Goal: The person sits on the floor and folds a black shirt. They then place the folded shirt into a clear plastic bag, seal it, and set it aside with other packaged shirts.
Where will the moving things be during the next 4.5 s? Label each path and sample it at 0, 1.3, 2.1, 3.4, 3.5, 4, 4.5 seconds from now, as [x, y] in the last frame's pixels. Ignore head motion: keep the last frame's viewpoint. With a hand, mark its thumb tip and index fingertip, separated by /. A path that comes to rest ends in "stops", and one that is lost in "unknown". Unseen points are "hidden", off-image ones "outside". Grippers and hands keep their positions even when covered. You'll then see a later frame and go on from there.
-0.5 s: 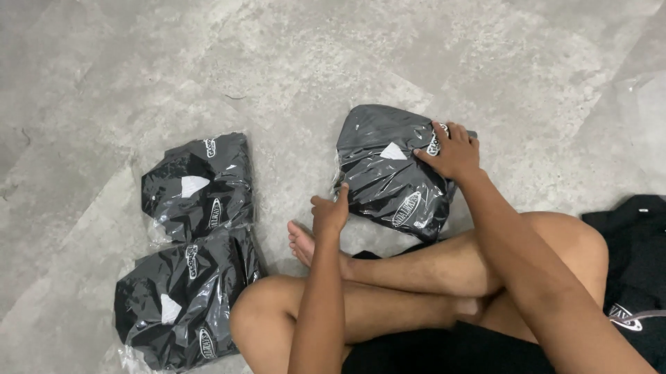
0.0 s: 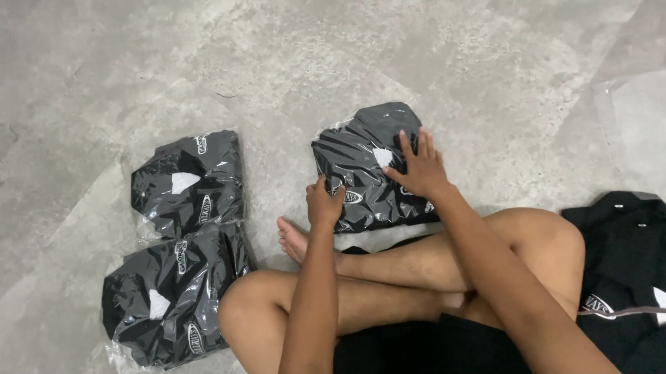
black shirt in clear plastic bag: [375, 171] [202, 126] [168, 185] [173, 191] stops
left hand: [343, 188]/[324, 178] [193, 188]/[195, 195] [190, 215]/[173, 231] [128, 223]/[139, 233] [116, 226]/[130, 235] [124, 286]/[112, 288] [179, 288]/[132, 281]
right hand: [381, 171]/[405, 134] [227, 93]/[219, 74] [192, 231]/[171, 201] [303, 212]/[304, 187] [303, 213]/[304, 188] [293, 215]/[298, 189] [296, 214]/[300, 189]

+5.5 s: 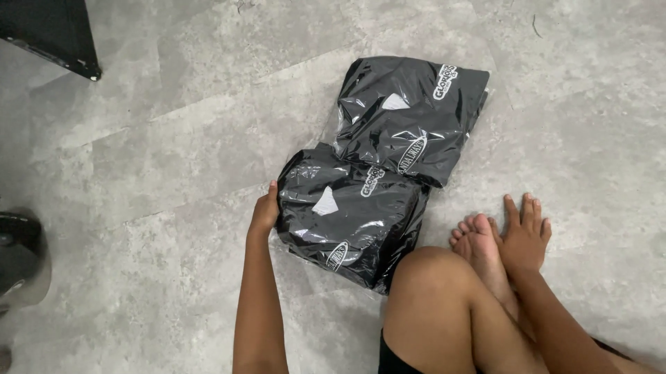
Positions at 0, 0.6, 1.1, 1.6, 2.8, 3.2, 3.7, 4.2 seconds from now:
left hand: [274, 180]/[288, 201] [324, 160]/[317, 148] [465, 188]/[467, 174] [372, 216]/[367, 205] [358, 253]/[347, 247] [328, 254]/[330, 254] [339, 248]/[328, 246] [317, 246]/[326, 257]
right hand: [490, 219]/[509, 197] [490, 220]/[507, 198] [492, 223]/[505, 199] [451, 205]/[449, 185] [410, 195]/[434, 180] [349, 271]/[348, 222] [354, 276]/[346, 216] [354, 273]/[350, 227]

